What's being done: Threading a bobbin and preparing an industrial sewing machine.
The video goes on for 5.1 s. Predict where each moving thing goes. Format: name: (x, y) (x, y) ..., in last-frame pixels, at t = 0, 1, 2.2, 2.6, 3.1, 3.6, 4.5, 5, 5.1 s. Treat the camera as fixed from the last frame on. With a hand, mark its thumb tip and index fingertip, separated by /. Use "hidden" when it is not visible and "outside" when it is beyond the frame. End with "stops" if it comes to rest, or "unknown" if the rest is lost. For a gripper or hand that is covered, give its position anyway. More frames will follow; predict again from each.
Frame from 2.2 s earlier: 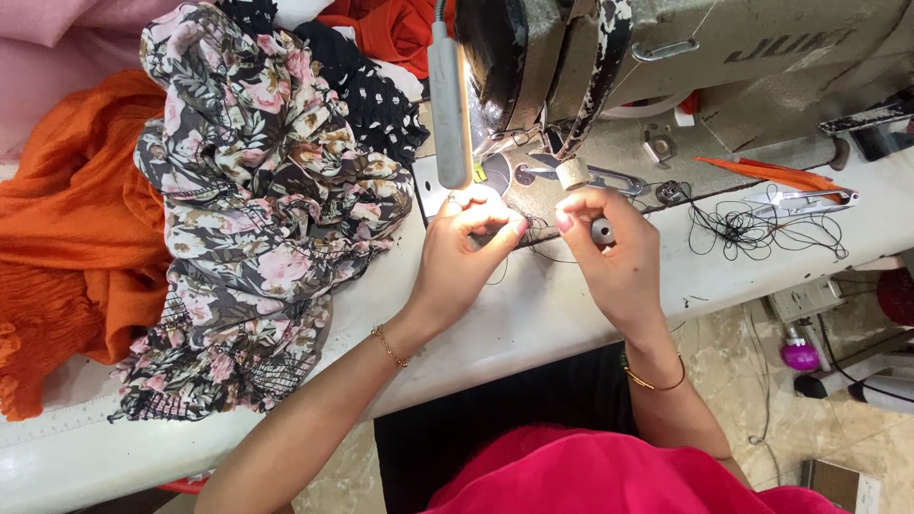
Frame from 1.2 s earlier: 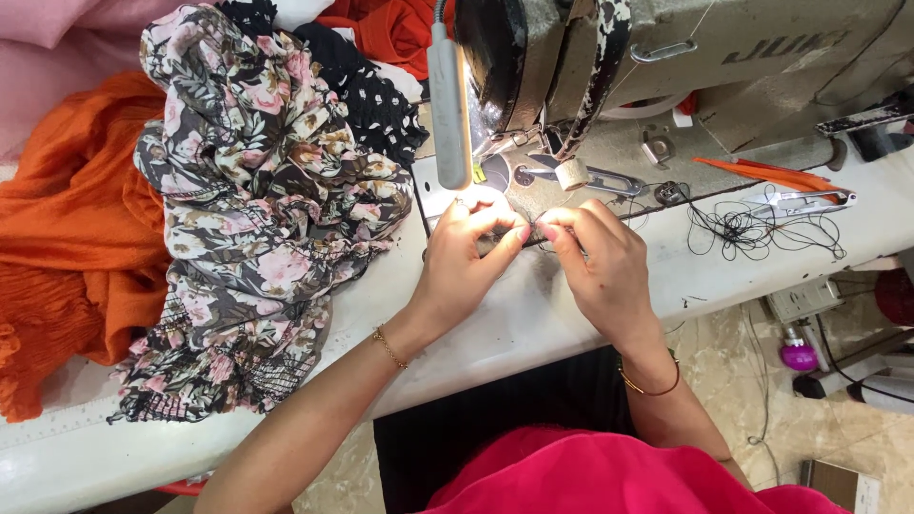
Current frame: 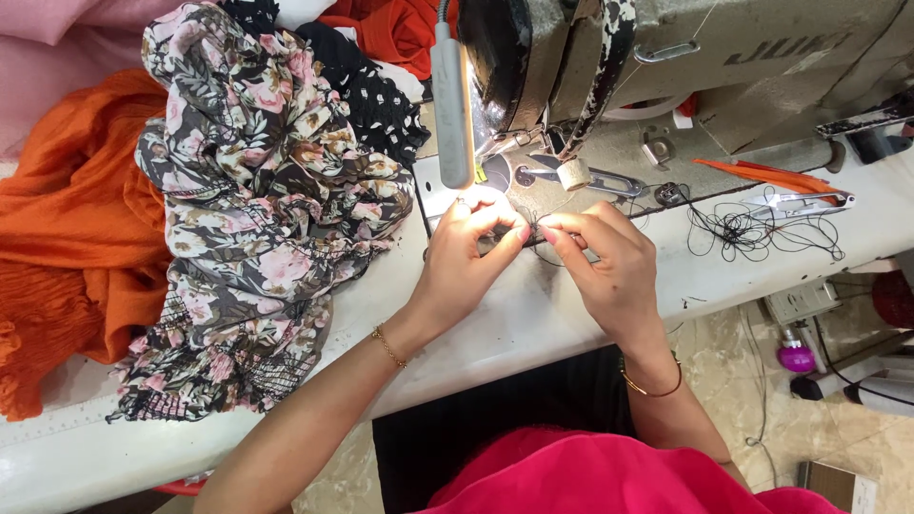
left hand: (524, 233)/(520, 226) (526, 242)/(521, 234) (526, 239)/(513, 215) (530, 250)/(532, 232) (525, 242)/(524, 221) (521, 239)/(521, 220) (521, 239)/(520, 219) (519, 231)/(512, 224) (526, 234)/(519, 218)

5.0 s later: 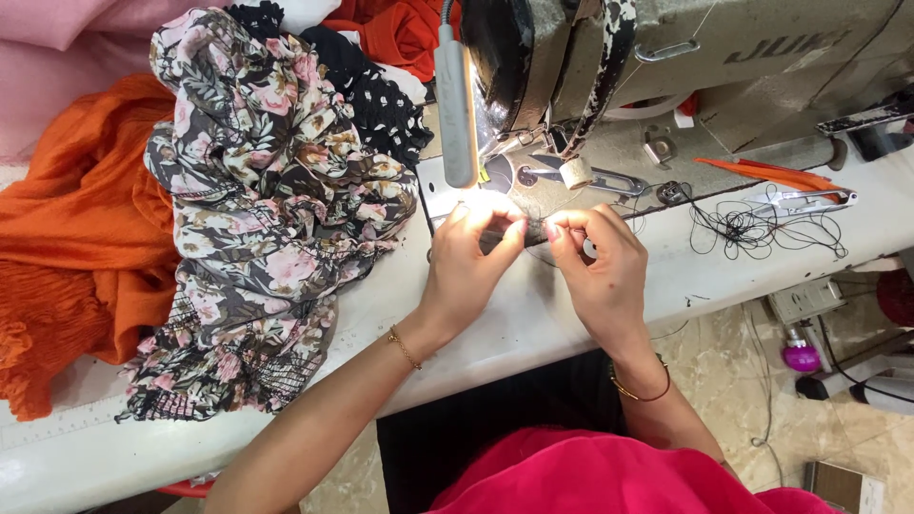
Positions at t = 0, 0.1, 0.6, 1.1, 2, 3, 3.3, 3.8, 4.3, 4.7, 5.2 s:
small metal bobbin: (590, 248) (591, 249) (589, 249) (588, 248) (662, 235) (572, 237) (568, 235) (571, 224) (564, 239) (547, 241) (551, 242)
strand of black thread: (537, 228) (539, 225) (536, 224) (534, 221) (539, 231) (531, 227) (533, 227) (539, 230) (534, 227) (533, 240) (535, 249)
left hand: (522, 230)/(515, 222) (528, 232)/(522, 217) (520, 225)/(516, 212) (520, 222)/(519, 218) (516, 218)/(518, 214) (514, 219)/(522, 213) (521, 225)/(530, 218) stops
right hand: (553, 229)/(556, 228) (555, 228)/(558, 226) (550, 229)/(556, 229) (549, 230)/(554, 231) (631, 215)/(645, 198) (552, 233)/(552, 217) (545, 231)/(549, 225) (561, 221)/(574, 209) (566, 248)/(572, 219) (553, 247)/(559, 232) (548, 249)/(542, 230)

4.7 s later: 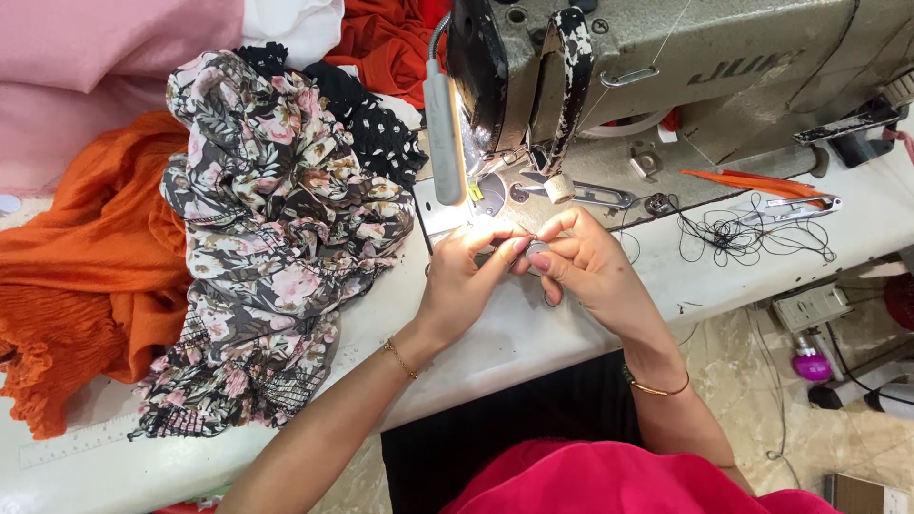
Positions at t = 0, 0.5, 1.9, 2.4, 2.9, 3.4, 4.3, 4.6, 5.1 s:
left hand: (521, 243)/(528, 237) (522, 248)/(521, 235) (522, 252)/(520, 240) (527, 251)/(525, 251) (529, 251)/(527, 259) (527, 261)/(526, 249) (517, 245)/(517, 238) (522, 250)/(520, 239) (527, 257)/(526, 248)
right hand: (542, 257)/(548, 242) (537, 258)/(531, 240) (550, 254)/(555, 249) (552, 249)/(562, 238) (550, 250)/(558, 241) (553, 249)/(564, 235) (554, 263)/(548, 213) (549, 254)/(534, 235) (554, 250)/(557, 237)

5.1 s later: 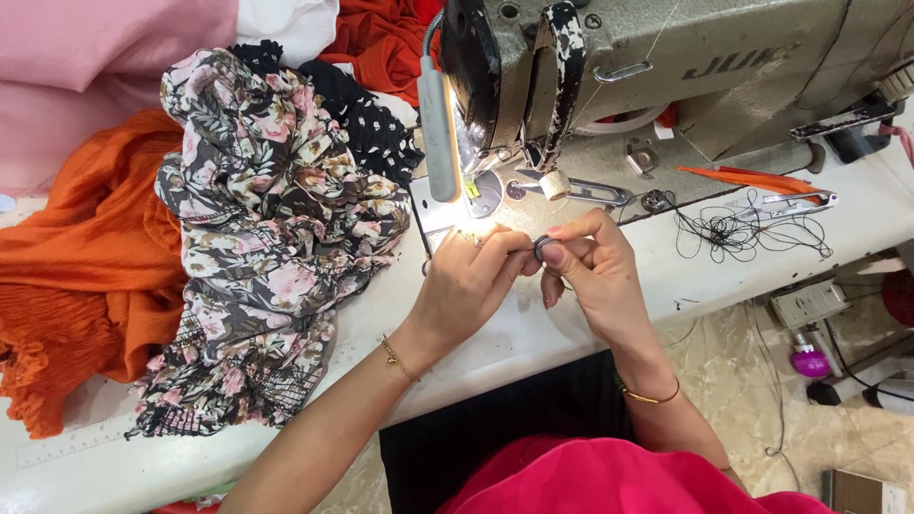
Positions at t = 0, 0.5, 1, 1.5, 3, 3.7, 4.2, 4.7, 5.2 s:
strand of black thread: (533, 253) (525, 233) (522, 260) (535, 256) (541, 266) (542, 279) (539, 284) (536, 278) (538, 276)
left hand: (526, 257)/(525, 248) (509, 238)/(509, 230) (522, 250)/(518, 245) (531, 262)/(529, 251) (534, 267)/(537, 259) (533, 267)/(537, 259) (533, 268)/(540, 266) (529, 257)/(532, 257) (530, 261)/(534, 250)
right hand: (553, 249)/(556, 236) (555, 263)/(550, 215) (546, 253)/(544, 242) (561, 247)/(562, 230) (566, 257)/(553, 237) (550, 261)/(575, 238) (538, 277)/(558, 256) (553, 260)/(560, 238) (543, 261)/(548, 246)

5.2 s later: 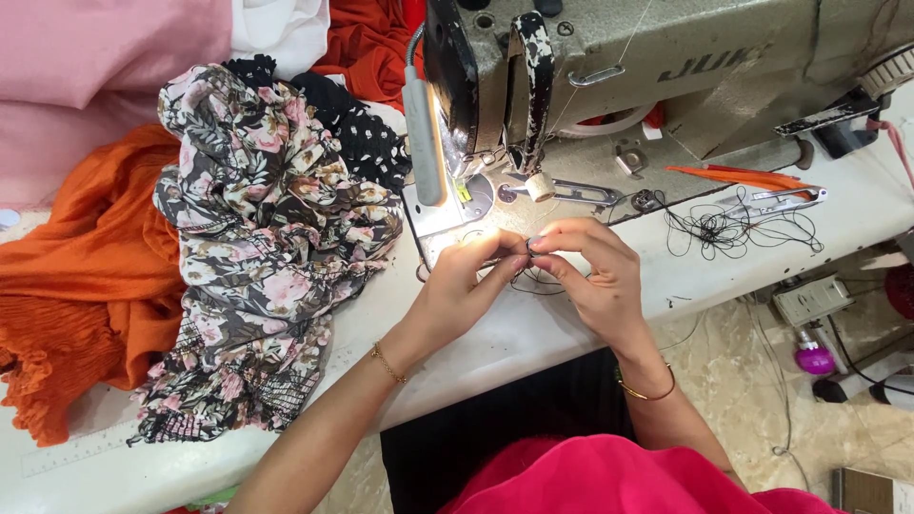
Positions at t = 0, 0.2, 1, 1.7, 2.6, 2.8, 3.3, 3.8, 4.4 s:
strand of black thread: (531, 277) (529, 278) (534, 270) (532, 278) (449, 262) (441, 260) (467, 267) (450, 246) (462, 251)
left hand: (522, 262)/(526, 251) (520, 256)/(525, 256) (521, 262)/(522, 246) (525, 266)/(523, 256) (439, 240)/(438, 229) (433, 243)/(437, 231) (448, 251)/(450, 233) (410, 245)/(402, 225) (428, 245)/(436, 239)
right hand: (537, 262)/(540, 246) (537, 254)/(548, 244) (552, 253)/(564, 246) (538, 263)/(540, 234) unknown

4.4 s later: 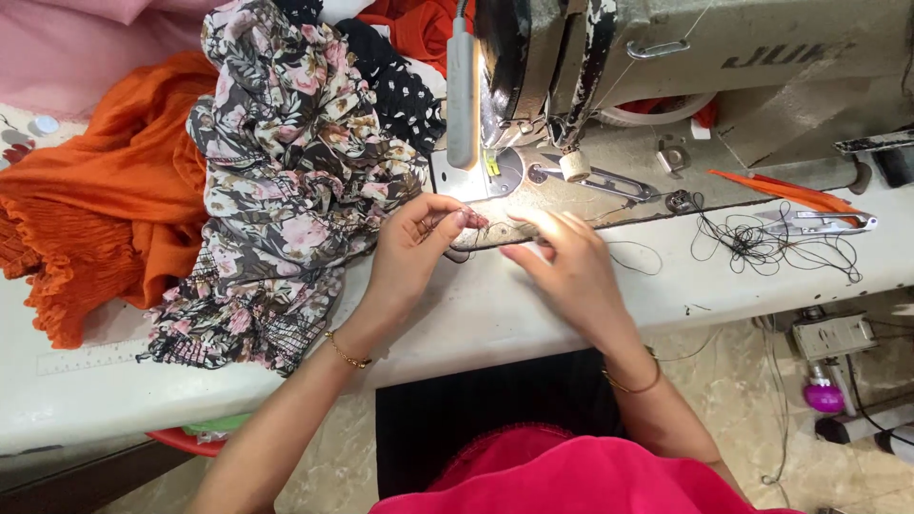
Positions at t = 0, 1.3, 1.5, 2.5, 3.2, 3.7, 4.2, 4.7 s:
small metal bobbin: hidden hidden hidden hidden hidden (560, 249) (582, 270) hidden
strand of black thread: (493, 228) (530, 245) (532, 210) (561, 230) (508, 228) (506, 237) (489, 211) (503, 223)
left hand: (459, 216)/(468, 212) (457, 224)/(474, 202) (378, 185)/(389, 204) (412, 212)/(395, 158) (439, 220)/(426, 202) (493, 235)/(493, 235) (511, 272)/(505, 233) (401, 256)/(411, 248)
right hand: (508, 250)/(517, 221) (630, 221)/(635, 245) (802, 207)/(774, 232) (769, 215)/(785, 167) (540, 242)/(524, 228) (520, 240)/(519, 233) (581, 277)/(589, 227) (538, 298)/(535, 231)

